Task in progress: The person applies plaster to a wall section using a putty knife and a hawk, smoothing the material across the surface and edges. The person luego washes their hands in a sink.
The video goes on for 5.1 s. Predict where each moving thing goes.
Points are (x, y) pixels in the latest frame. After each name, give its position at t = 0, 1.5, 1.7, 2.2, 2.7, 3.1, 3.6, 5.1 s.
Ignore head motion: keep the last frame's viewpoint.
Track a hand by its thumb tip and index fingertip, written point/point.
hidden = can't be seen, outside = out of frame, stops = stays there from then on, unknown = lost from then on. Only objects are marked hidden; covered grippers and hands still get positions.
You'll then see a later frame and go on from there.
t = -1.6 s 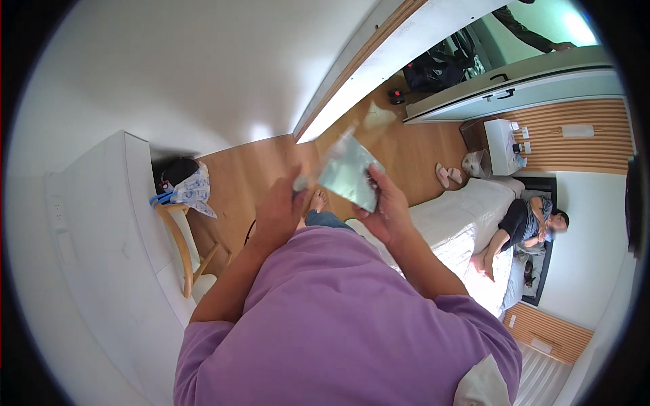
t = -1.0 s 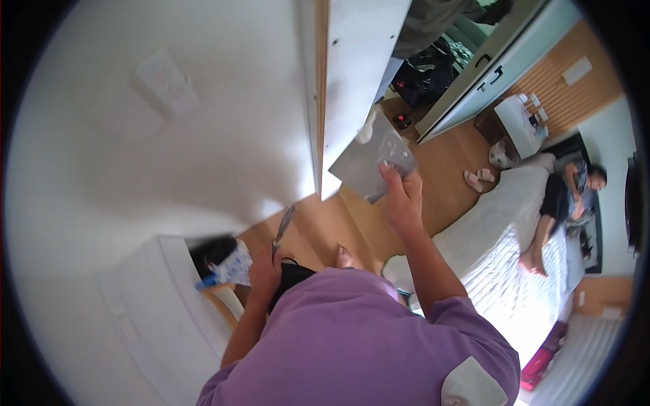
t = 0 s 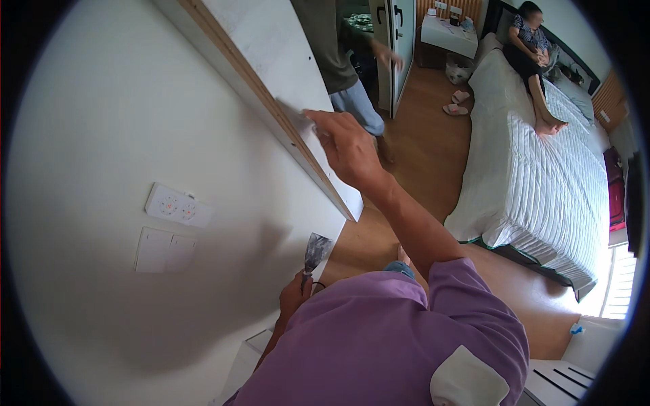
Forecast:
putty knife with handle: (315, 256) (307, 254) (306, 258) (308, 257) (300, 268) (299, 270) (300, 285) (311, 285)
flat rectangular metal scraper: (298, 120) (346, 156) (340, 159) (336, 156) (325, 188) (330, 173) (345, 211) (345, 194)
left hand: (311, 280)/(305, 270) (305, 277)/(300, 269) (302, 280)/(297, 273) (304, 278)/(300, 272) (298, 288)/(293, 283) (297, 291)/(294, 287) (298, 301)/(297, 304) (310, 297)/(307, 303)
right hand: (321, 128)/(314, 108) (350, 174)/(352, 155) (340, 177)/(343, 156) (342, 167)/(341, 162) (327, 207)/(329, 183) (337, 192)/(336, 182) (346, 222)/(349, 206) (344, 202)/(343, 195)

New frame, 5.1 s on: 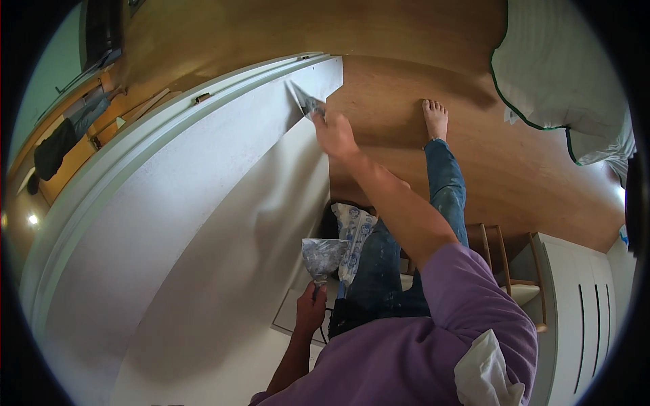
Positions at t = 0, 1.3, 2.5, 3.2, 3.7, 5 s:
putty knife with handle: (322, 262) (359, 217) (351, 209) (343, 197) (325, 198) (325, 190)
flat rectangular metal scraper: (308, 101) (330, 100) (335, 83) (356, 103) (336, 104) (350, 84)
left hand: (325, 288)/(325, 291) (369, 235)/(370, 246) (360, 228)/(361, 238) (356, 218)/(362, 229) (340, 214)/(346, 225) (337, 206)/(343, 219)
right hand: (312, 120)/(306, 104) (337, 110)/(331, 102) (342, 97)/(335, 84) (362, 110)/(359, 103) (342, 111)/(340, 100) (352, 86)/(354, 89)

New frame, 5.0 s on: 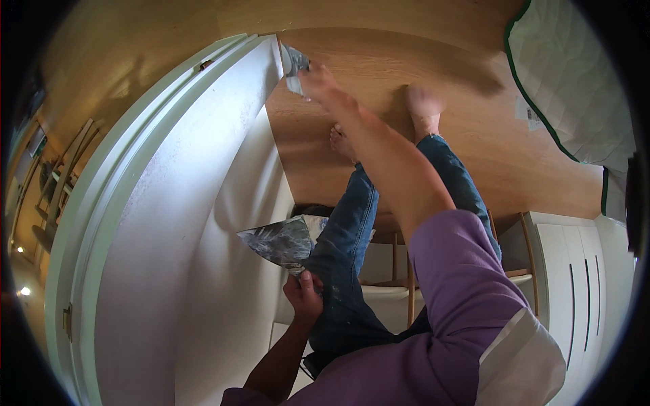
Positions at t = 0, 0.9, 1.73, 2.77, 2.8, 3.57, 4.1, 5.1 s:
putty knife with handle: (283, 246) (287, 244) (286, 245) (298, 234) (300, 232) (280, 284) (290, 216) (305, 246)
flat rectangular metal scraper: (296, 68) (290, 53) (289, 55) (249, 95) (250, 99) (410, 246) (350, 86) (302, 71)
left hand: (303, 270)/(313, 278) (310, 270)/(317, 277) (310, 271)/(316, 277) (320, 269)/(323, 273) (317, 268)/(323, 272) (304, 317)/(299, 305) (305, 240)/(286, 228) (329, 253)/(312, 257)
right hand: (300, 72)/(303, 73) (294, 62)/(299, 61) (288, 62)/(292, 64) (256, 119)/(257, 91) (262, 123)/(262, 95) (429, 276)/(421, 247) (365, 81)/(355, 74) (302, 67)/(309, 72)

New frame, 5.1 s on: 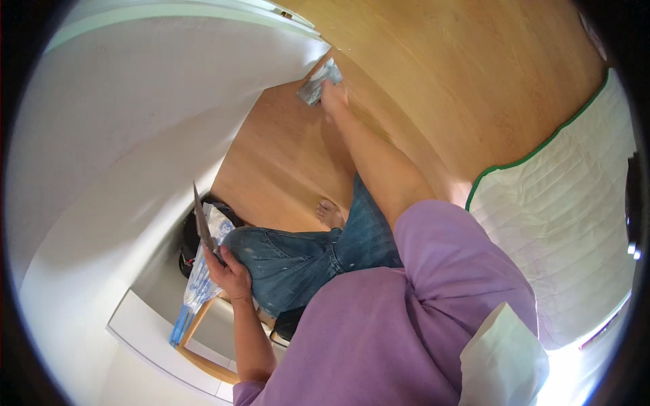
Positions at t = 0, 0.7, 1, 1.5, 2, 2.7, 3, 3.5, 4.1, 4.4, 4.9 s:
putty knife with handle: (204, 227) (205, 216) (204, 214) (206, 210) (207, 210) (226, 269) (193, 265) (242, 210) (233, 224) (233, 218) (231, 214)
flat rectangular metal scraper: (319, 82) (286, 89) (333, 74) (285, 83) (325, 74) (262, 291) (301, 226) (335, 110) (324, 83) (331, 68) (308, 68)
left hand: (223, 249)/(204, 242) (224, 238)/(206, 230) (224, 236)/(205, 228) (224, 232)/(205, 224) (224, 234)/(205, 225) (228, 272)/(243, 265) (214, 287)/(232, 275) (232, 247)/(223, 228) (239, 249)/(223, 234) (237, 245)/(222, 230) (237, 240)/(221, 224)
right hand: (323, 80)/(321, 88) (289, 94)/(295, 95) (338, 73)/(339, 78) (278, 89)/(287, 82) (327, 74)/(332, 78) (295, 271)/(254, 293) (330, 230)/(296, 218) (349, 115)/(338, 112) (326, 83)/(327, 88) (332, 67)/(337, 71) (306, 68)/(318, 53)

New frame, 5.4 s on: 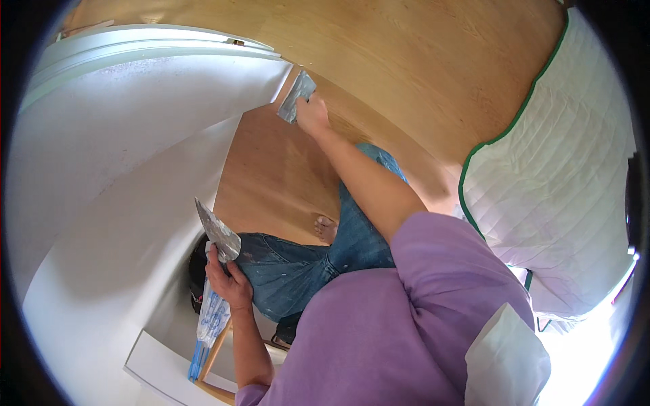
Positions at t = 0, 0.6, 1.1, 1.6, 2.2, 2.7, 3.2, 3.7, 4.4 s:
putty knife with handle: (218, 234) (219, 236) (220, 234) (222, 234) (253, 254) (238, 259) (238, 250) (225, 238) outside
flat rectangular metal scraper: (297, 96) (247, 91) (294, 101) (250, 93) (274, 214) (293, 91) (275, 88) (348, 124) hidden
left hand: (228, 260)/(212, 246) (231, 261)/(213, 248) (231, 258)/(212, 245) (231, 259)/(214, 246) (234, 291)/(250, 282) (235, 289)/(256, 278) (236, 281)/(255, 268) (239, 268)/(246, 251) outside
right hand: (297, 97)/(305, 98) (239, 102)/(250, 86) (294, 98)/(302, 101) (249, 96)/(263, 80) (320, 210)/(270, 232) (292, 92)/(290, 91) (267, 89)/(266, 87) (387, 133)/(364, 120) unknown

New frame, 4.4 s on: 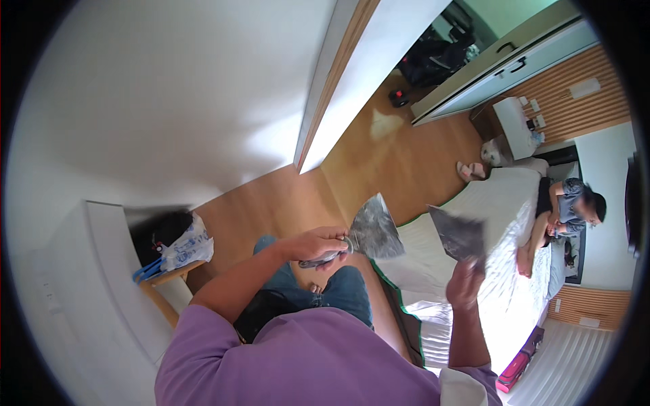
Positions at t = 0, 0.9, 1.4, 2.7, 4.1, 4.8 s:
putty knife with handle: (368, 233) (535, 92) (473, 123) (389, 163) (248, 70) (412, 80)
flat rectangular metal scraper: (458, 234) (547, 210) hidden hidden hidden (502, 161)
left hand: (346, 244)/(356, 239) (517, 147)/(507, 149) (461, 164)/(453, 134) (359, 209)/(347, 227) (354, 132)/(403, 268) (381, 68)/(381, 207)
right hand: (464, 256)/(461, 234) (564, 209)/(554, 182) unknown

